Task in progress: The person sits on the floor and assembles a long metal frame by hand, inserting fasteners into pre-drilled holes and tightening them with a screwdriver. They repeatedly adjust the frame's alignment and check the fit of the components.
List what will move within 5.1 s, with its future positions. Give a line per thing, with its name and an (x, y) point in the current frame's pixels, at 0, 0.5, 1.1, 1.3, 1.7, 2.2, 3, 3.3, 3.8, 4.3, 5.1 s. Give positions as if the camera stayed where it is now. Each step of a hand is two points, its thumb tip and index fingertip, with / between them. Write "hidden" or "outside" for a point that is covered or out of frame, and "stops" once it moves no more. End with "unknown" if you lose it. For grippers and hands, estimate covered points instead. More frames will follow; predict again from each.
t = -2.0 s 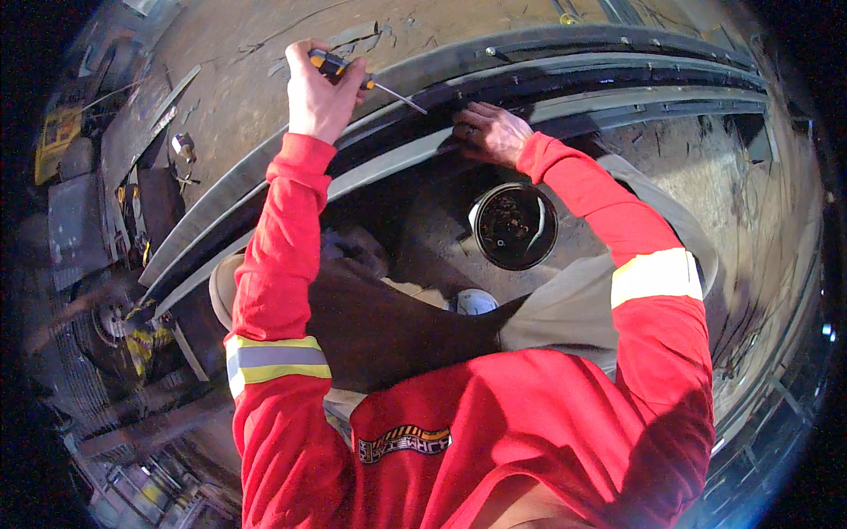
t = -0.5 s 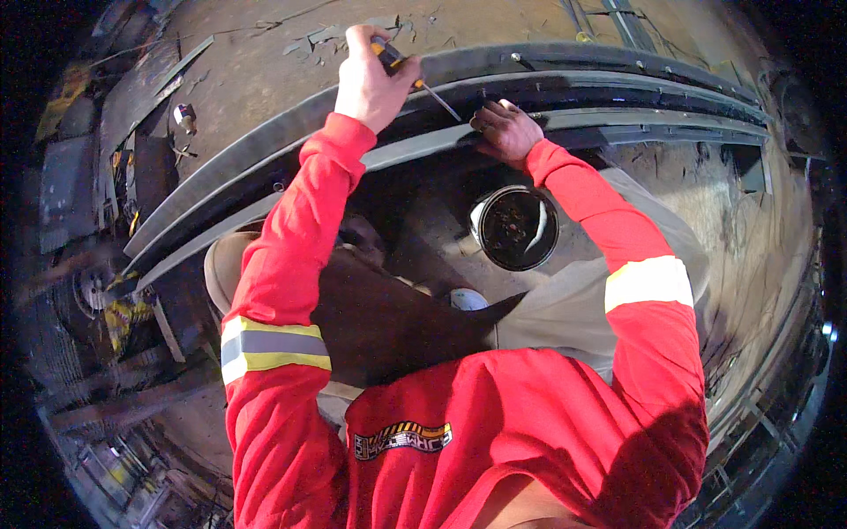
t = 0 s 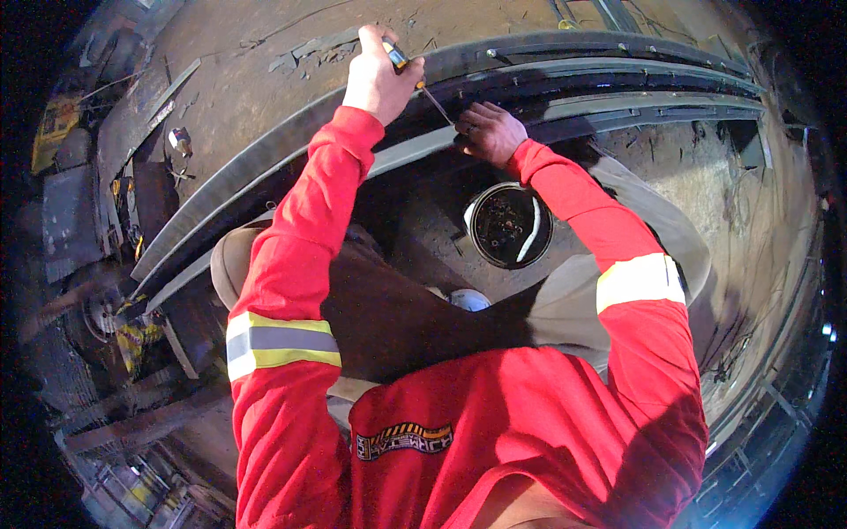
yellow and black screwdriver: (412, 74) (407, 77) (396, 74) (400, 75) (409, 76) (416, 75) (429, 75) (445, 95) (449, 110) (443, 98) (451, 106)
left hand: (419, 59)/(388, 38) (415, 63)/(385, 42) (400, 57)/(368, 39) (404, 59)/(371, 41) (419, 63)/(385, 44) (422, 60)/(397, 37) (443, 71)/(420, 42) (451, 65)/(420, 37) (464, 63)/(438, 34) (450, 77)/(433, 55) (460, 105)/(444, 75)
right hand: (465, 150)/(458, 130) (455, 147)/(451, 132) (457, 144)/(451, 127) (459, 145)/(454, 128) (462, 145)/(456, 126) (465, 145)/(458, 130) (479, 131)/(471, 118) (477, 137)/(471, 116) (459, 154)/(461, 136) (449, 152)/(459, 136) (436, 159)/(456, 122)

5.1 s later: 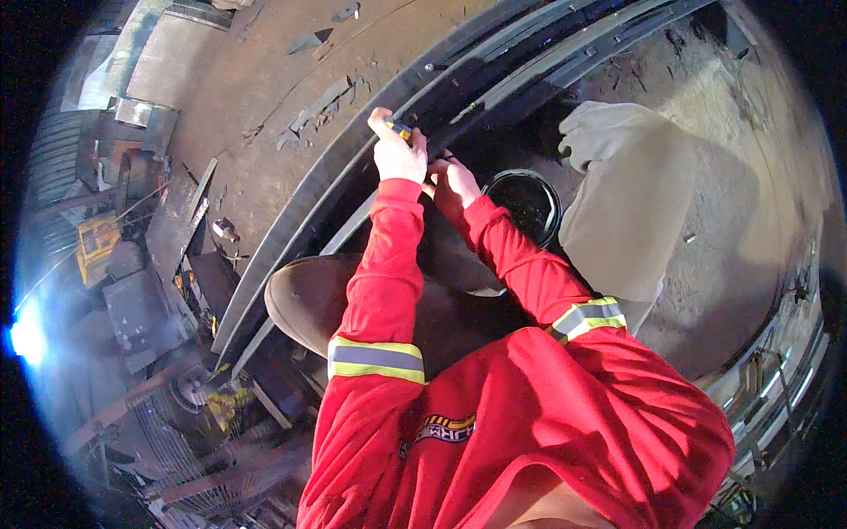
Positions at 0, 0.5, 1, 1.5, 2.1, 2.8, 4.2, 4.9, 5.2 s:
yellow and black screwdriver: (406, 135) (400, 132) (378, 131) (198, 138) (298, 225) stops
short flat metal strip: hidden hidden hidden hidden hidden hidden (418, 339) (391, 336) (252, 326)
small metal screw: hidden hidden hidden hidden hidden hidden hidden (486, 194) (447, 138)
left hand: (413, 130)/(384, 115) (410, 127)/(378, 115) (384, 123)/(347, 118) (186, 117)/(172, 129) (282, 209)/(277, 200) (426, 373)/(425, 375) (433, 350)/(431, 352) (407, 351)/(405, 351) (281, 359)/(271, 354)
right hand: (425, 182)/(427, 143) (427, 165)/(428, 153) (430, 163)/(423, 150) (499, 206)/(502, 199) (512, 200)/(514, 194) (540, 188)/(543, 182) (519, 174)/(515, 170) (489, 189)/(487, 182) (444, 131)/(443, 122)

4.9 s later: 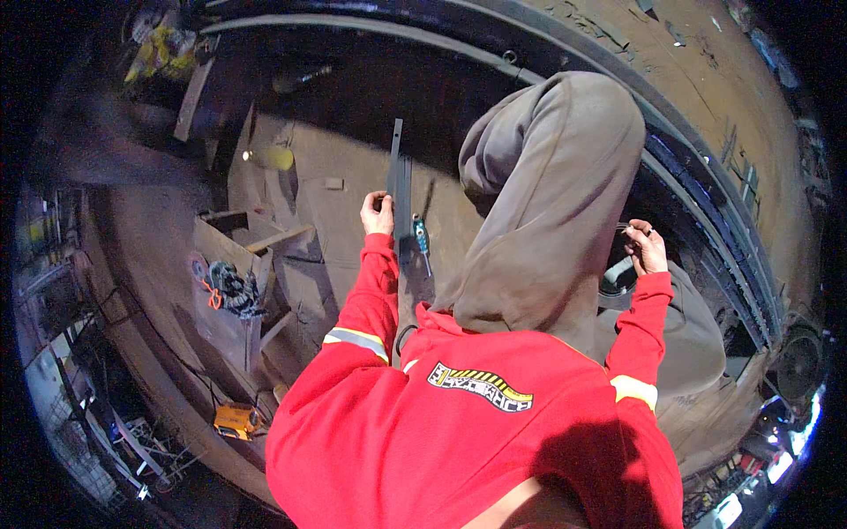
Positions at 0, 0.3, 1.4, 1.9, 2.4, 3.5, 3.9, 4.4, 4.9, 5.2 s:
short flat metal strip: (394, 169) outside (611, 129) stops
small metal screw: (622, 226) (704, 218) (660, 166) (667, 174) (665, 172) stops
left hand: (388, 197)/(385, 195) (385, 55)/(385, 37) (603, 126)/(609, 124) (612, 148)/(612, 129) (609, 147)/(613, 127) (606, 148)/(615, 127) (603, 147)/(615, 127) (598, 142)/(609, 128) stops
right hand: (631, 229)/(631, 223) (713, 220)/(709, 211) (667, 168)/(669, 162) (673, 173)/(675, 168) (671, 171)/(672, 166) (665, 169)/(665, 163) (667, 169)/(665, 164) (665, 172)/(664, 166) (663, 180)/(665, 168) (658, 189)/(661, 169)

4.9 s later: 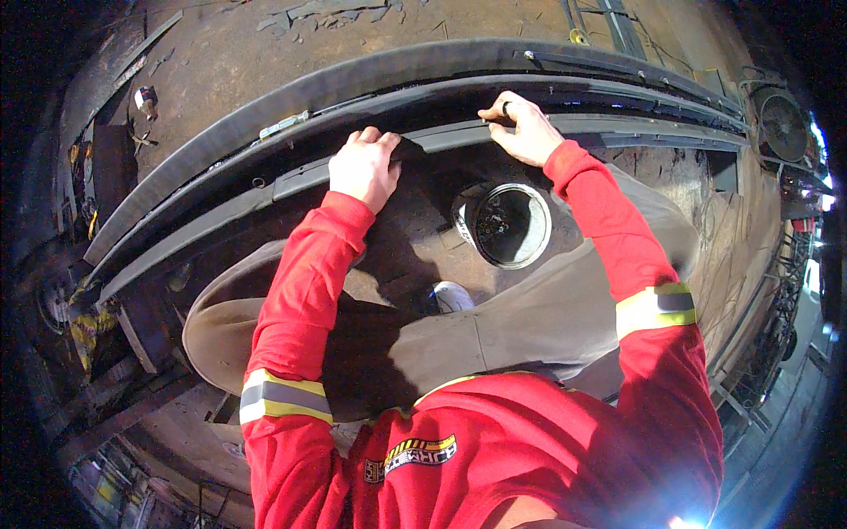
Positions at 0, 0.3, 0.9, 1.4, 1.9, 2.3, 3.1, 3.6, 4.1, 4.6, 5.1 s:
short flat metal strip: (394, 143) (396, 142) (397, 141) (399, 137) (396, 141) (394, 138) (316, 162) (319, 159) (315, 162) (314, 162) (309, 167)
small metal screw: hidden hidden hidden hidden hidden (298, 144) (308, 161) (314, 155) (310, 159) (309, 161) (304, 166)
left hand: (394, 164)/(395, 140) (394, 164)/(395, 138) (392, 165)/(389, 138) (384, 167)/(382, 135) (379, 175)/(365, 136) (387, 175)/(376, 143) (389, 153)/(368, 128) (386, 162)/(372, 137) (392, 169)/(378, 143) (388, 171)/(378, 148) (390, 217)/(377, 195)
right hand: (492, 130)/(486, 115) (495, 141)/(485, 116) (494, 144)/(483, 117) (499, 143)/(487, 118) (404, 135)/(384, 139) (313, 149)/(305, 141) (310, 151)/(312, 150) (318, 149)/(314, 146) (314, 155)/(308, 152) (315, 158)/(309, 156) (325, 181)/(306, 157)

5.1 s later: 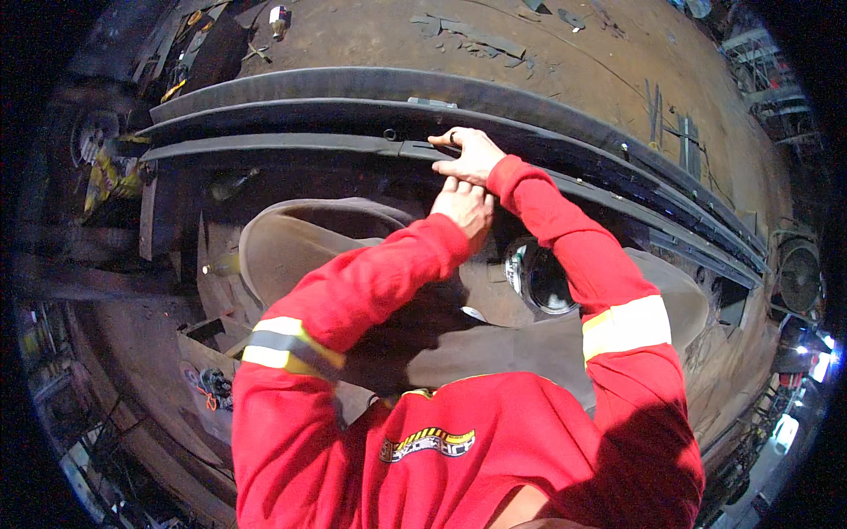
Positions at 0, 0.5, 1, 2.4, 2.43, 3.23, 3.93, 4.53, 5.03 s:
long metal frame: (463, 116) (463, 116) (463, 116) (486, 126) (485, 125) (510, 130) (531, 122) (486, 133) (486, 133)
short flat metal strip: (426, 151) (515, 169) (514, 173) (516, 162) (516, 162) hidden hidden hidden hidden
short flat metal strip: hidden hidden hidden hidden hidden hidden (345, 304) (350, 290) (271, 250)
left hand: (483, 220)/(480, 199) (413, 170)/(427, 136) (411, 161)/(423, 136) (396, 143)/(422, 91) (396, 142)/(421, 89) (431, 120)/(439, 109) (293, 292)/(291, 289) (355, 305)/(350, 307) (284, 277)/(277, 273)
right hand: (444, 165)/(436, 139) (447, 151)/(441, 144) (447, 166)/(439, 147) (561, 165)/(551, 117) (561, 165)/(551, 117) (562, 150)/(557, 138) (536, 127)/(542, 117) (574, 190)/(580, 172) (531, 209)/(530, 200)

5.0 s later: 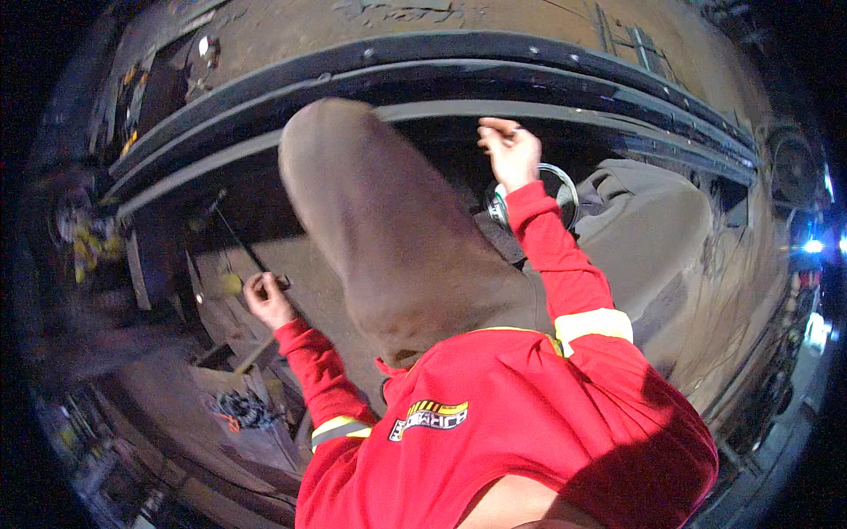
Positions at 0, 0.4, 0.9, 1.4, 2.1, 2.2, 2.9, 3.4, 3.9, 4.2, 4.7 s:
long metal frame: (443, 73) (443, 73) (443, 73) (443, 73) (443, 73) (443, 73) (443, 73) (443, 73) (443, 73) (443, 73) (433, 51)
short flat metal strip: (244, 246) (459, 57) (494, 92) (482, 87) (414, 93) (414, 93) (411, 89) (412, 91) (411, 90) (409, 91) (415, 84)
left hand: (267, 274)/(259, 272) (374, 87)/(379, 71) (445, 101)/(448, 96) (452, 94)/(456, 88) (338, 109)/(325, 102) (340, 109)/(323, 99) (345, 93)/(336, 88) (351, 98)/(343, 97) (353, 96)/(347, 95) (354, 95)/(348, 94) (354, 92)/(349, 74)
right hand: (484, 131)/(482, 123) (475, 72)/(456, 55) (499, 100)/(497, 100) (493, 101)/(496, 94) (485, 92)/(500, 87) (487, 93)/(502, 88) (493, 94)/(503, 87) (493, 93)/(504, 86) (493, 95)/(506, 89) (493, 95)/(507, 89) (481, 89)/(497, 84)

